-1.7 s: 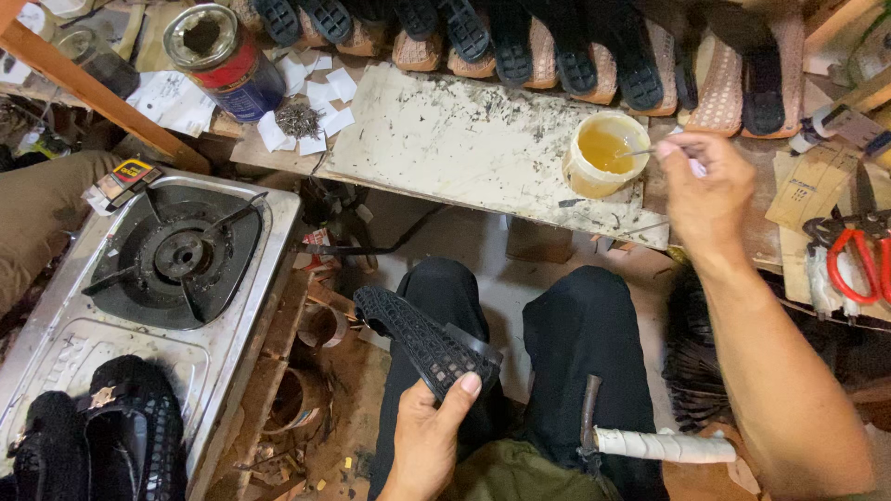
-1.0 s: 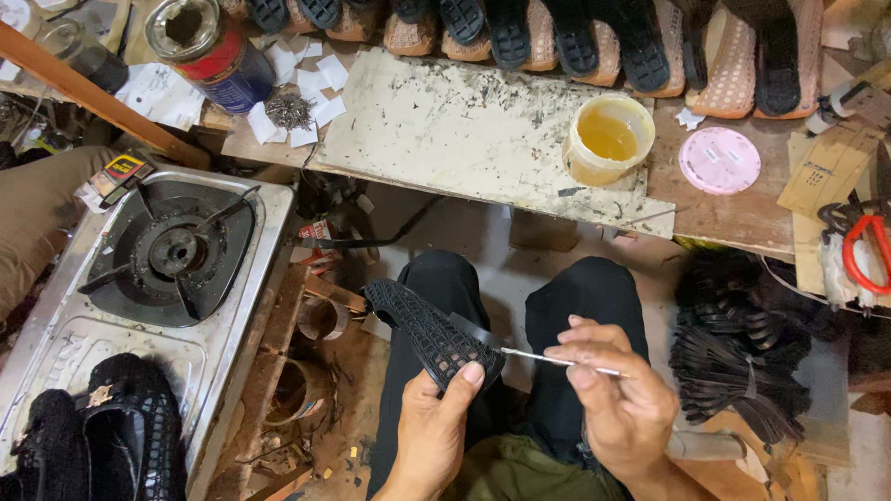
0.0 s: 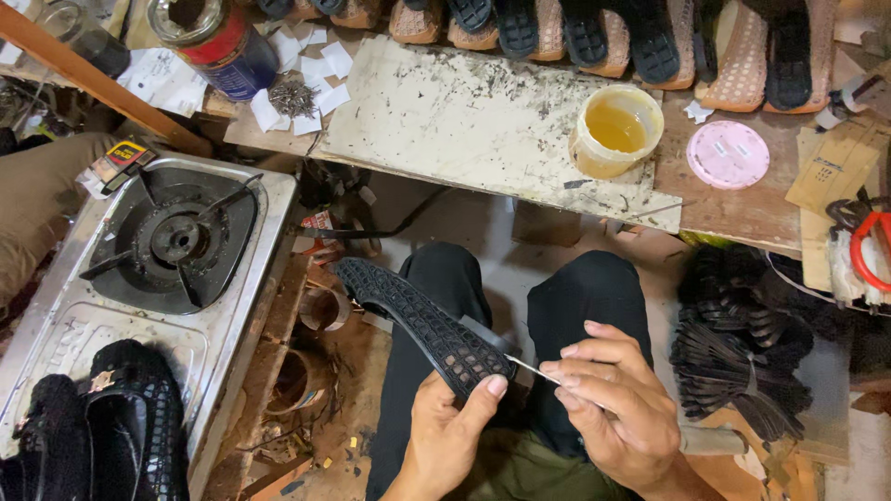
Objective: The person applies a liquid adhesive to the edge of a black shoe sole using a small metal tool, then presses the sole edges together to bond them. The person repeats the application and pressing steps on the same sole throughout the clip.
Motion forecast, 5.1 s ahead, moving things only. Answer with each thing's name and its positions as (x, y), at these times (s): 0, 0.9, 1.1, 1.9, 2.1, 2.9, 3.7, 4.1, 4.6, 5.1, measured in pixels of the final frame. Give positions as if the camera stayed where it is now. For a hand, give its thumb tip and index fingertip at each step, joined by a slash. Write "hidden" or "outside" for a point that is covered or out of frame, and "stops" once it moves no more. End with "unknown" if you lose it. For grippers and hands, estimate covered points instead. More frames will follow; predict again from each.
black woven flat shoe: (423, 327) (430, 337) (432, 338) (442, 355) (445, 362) (458, 368) (457, 365) (427, 359) (427, 343) (431, 344)
thin metal glue applicator: (560, 381) (567, 396) (563, 400) (591, 390) (587, 394) (560, 394) (543, 376) (678, 183) (655, 132) (672, 142)
left hand: (499, 382)/(500, 385) (490, 391)/(496, 387) (495, 393)/(501, 387) (404, 371)/(450, 338) (398, 365)/(448, 336) (423, 373)/(466, 349) (441, 386)/(476, 360) (404, 389)/(437, 345) (406, 361)/(426, 338) (416, 365)/(443, 345)
right hand: (563, 387)/(569, 375) (580, 403)/(585, 391) (565, 403)/(574, 391) (603, 401)/(616, 380) (605, 404)/(619, 384) (570, 402)/(577, 384) (557, 389)/(555, 373) (679, 173)/(681, 162) (633, 102)/(637, 91) (671, 109)/(672, 106)

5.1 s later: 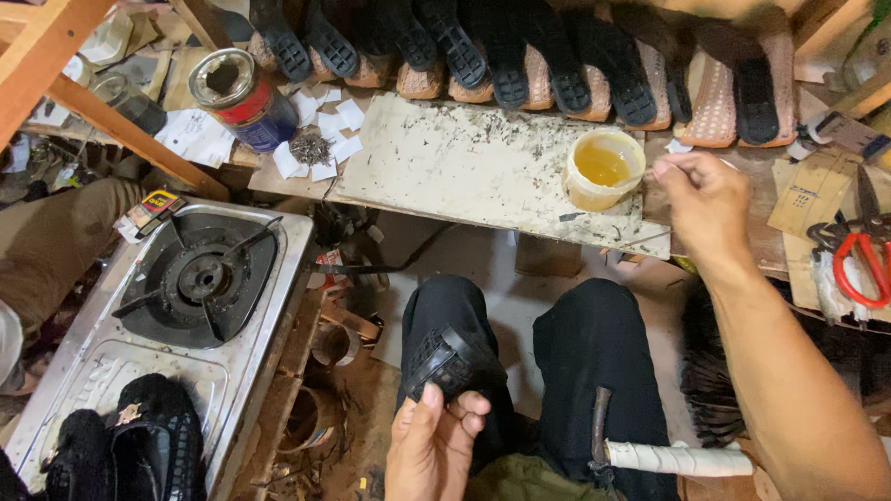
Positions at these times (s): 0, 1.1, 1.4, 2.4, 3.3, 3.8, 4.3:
black woven flat shoe: (441, 366) (475, 364) (483, 371) (652, 284) (798, 227) stops
black woven flat shoe: (157, 440) (157, 440) (157, 440) (157, 440) (157, 440) (157, 440) (177, 445)
thin metal glue applicator: (654, 173) (541, 386) (571, 399) (741, 356) hidden hidden hidden
left hand: (427, 388)/(453, 368) (473, 392)/(496, 376) (485, 399)/(505, 372) (501, 395)/(501, 364) (512, 466)/(516, 445) (401, 456)/(400, 428) (235, 471)/(223, 461)
right hand: (650, 144)/(651, 141) (547, 403)/(554, 388) (596, 412)/(596, 393) (706, 383)/(732, 364) (656, 245)/(669, 213) unknown

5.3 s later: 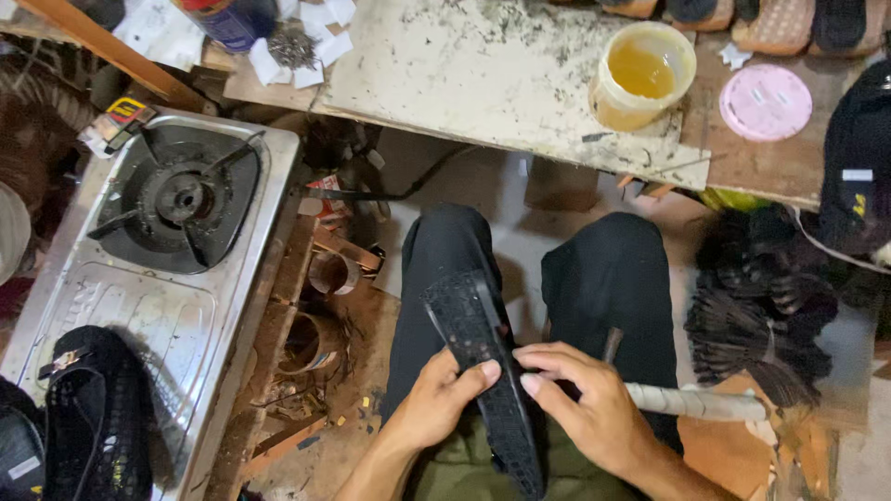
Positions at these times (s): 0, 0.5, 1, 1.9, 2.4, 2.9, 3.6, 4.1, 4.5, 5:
black woven flat shoe: (487, 376) (498, 382) (496, 376) (496, 364) (517, 377) (509, 359) (516, 368) (515, 371) (528, 372) (547, 377)
hammer with white-wrapped handle: (668, 401) (668, 401) (668, 401) (668, 401) (668, 401) (668, 401) (668, 401) (668, 401) (648, 375) (674, 387)
left hand: (490, 365)/(502, 348) (499, 375)/(511, 370) (496, 363)/(506, 358) (488, 348)/(497, 346) (496, 378)/(498, 323) (491, 370)/(515, 340) (518, 369)/(530, 373) (516, 358)/(533, 370) (522, 345)/(538, 364) (543, 359)/(554, 375)
right hand: (531, 387)/(525, 364) (533, 369)/(528, 367) (537, 383)/(524, 365) (552, 425)/(532, 395) (606, 377)/(563, 342) (558, 445)/(538, 375) (543, 376)/(542, 362) (547, 370)/(536, 362) (623, 420)/(617, 371) (655, 444)/(648, 388)

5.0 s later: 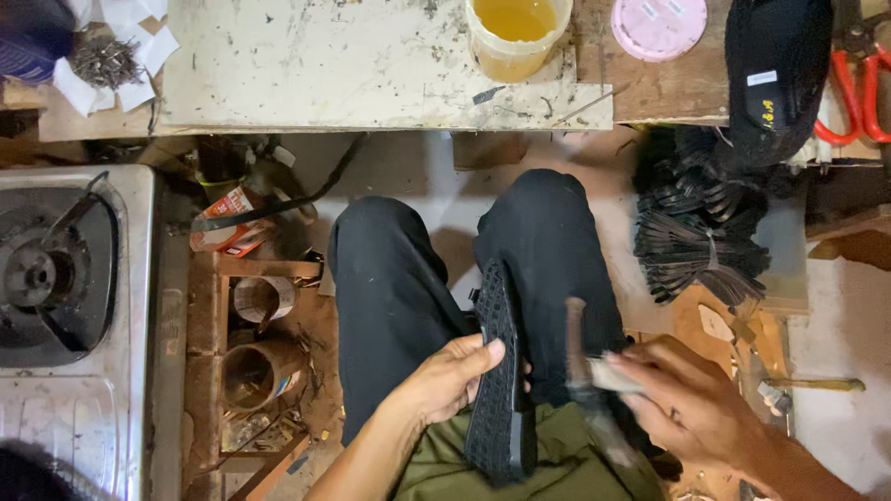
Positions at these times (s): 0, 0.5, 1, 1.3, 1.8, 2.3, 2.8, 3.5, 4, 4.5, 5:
black woven flat shoe: (501, 373) (497, 375) (493, 374) (488, 371) (487, 373) (489, 379) (488, 380) (490, 361) (492, 366) (496, 381) (474, 356)
hammer with white-wrapped handle: (620, 376) (626, 362) (603, 334) (608, 337) (603, 344) (609, 368) (611, 386) (617, 409) (632, 383) (661, 370) (661, 370)
left hand: (500, 344)/(515, 356) (500, 353)/(505, 372) (507, 369)/(492, 397) (498, 380)/(505, 389) (502, 379)/(503, 388) (504, 390)/(509, 388) (498, 409)/(502, 398) (497, 380)/(502, 370) (500, 391)/(514, 356) (503, 407)/(511, 391) (483, 356)/(492, 336)
right hand: (623, 400)/(606, 350) (588, 375)/(565, 355) (557, 378)/(560, 386) (561, 379)/(586, 398) (545, 377)/(564, 394) (549, 400)/(570, 410) (550, 413)/(583, 420) (556, 409)/(560, 393) (558, 397)/(554, 367) (528, 380)/(523, 372) (550, 393)/(531, 361)

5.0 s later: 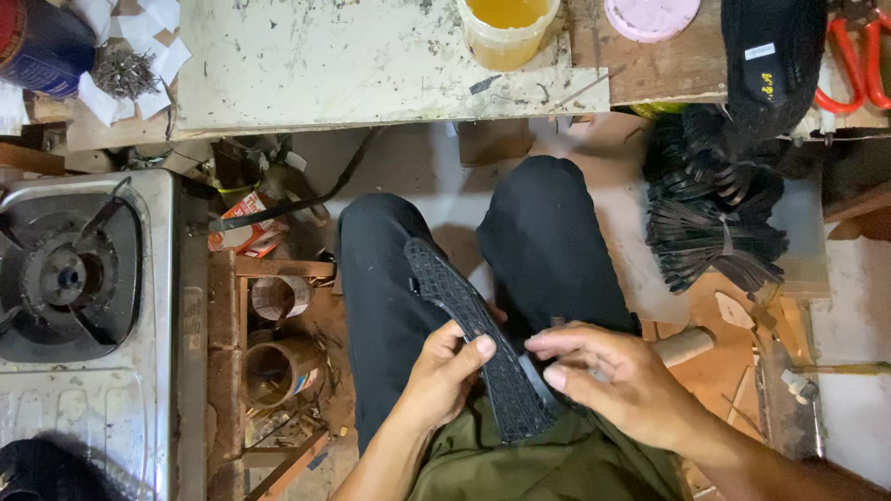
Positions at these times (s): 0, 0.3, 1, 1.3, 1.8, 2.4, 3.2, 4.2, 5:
black woven flat shoe: (482, 341) (483, 335) (538, 332) (530, 325) (547, 337) (540, 345) (259, 72) stops
black woven flat shoe: (49, 473) (49, 473) (49, 473) (49, 473) (49, 473) (49, 473) (49, 473) outside (438, 343)
left hand: (490, 341)/(499, 322) (498, 360)/(506, 321) (471, 374)/(469, 352) (398, 347)/(383, 294) (441, 343)/(423, 290) (439, 344)/(432, 319) (253, 131)/(281, 110) (125, 488)/(109, 466) (461, 333)/(466, 322)
right hand: (557, 375)/(537, 345) (564, 380)/(544, 357) (560, 348)/(552, 283) (617, 388)/(615, 328) (648, 380)/(641, 330) (638, 372)/(623, 320) (572, 279)/(572, 246) (501, 258)/(503, 211) (505, 396)/(502, 318)

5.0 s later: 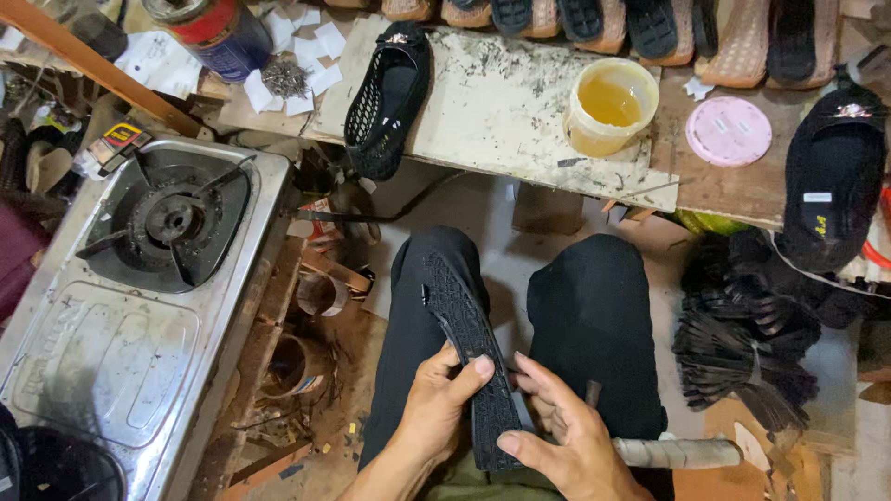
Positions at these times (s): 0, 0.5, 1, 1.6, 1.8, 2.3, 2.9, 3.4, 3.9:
black woven flat shoe: (471, 359) (485, 373) (498, 390) (518, 390) (525, 394) (512, 392) stops
hammer with white-wrapped handle: (651, 454) (651, 454) (651, 454) (649, 424) (679, 400) (640, 331) (641, 348) (641, 333) (633, 342)
left hand: (487, 363)/(492, 355) (482, 358)/(486, 361) (500, 378)/(504, 377) (520, 366)/(527, 375) (528, 366)/(525, 384) (522, 395)/(516, 410) (517, 412)/(526, 403) (523, 412)/(525, 408) (519, 431)/(524, 419)
right hand: (511, 437)/(523, 365) (522, 455)/(519, 385) (540, 392)/(529, 376) (651, 491)/(623, 423) (625, 450)/(613, 403) (582, 415)/(564, 400) (580, 436)/(560, 419) (576, 427)/(552, 411) (563, 439)/(546, 428)

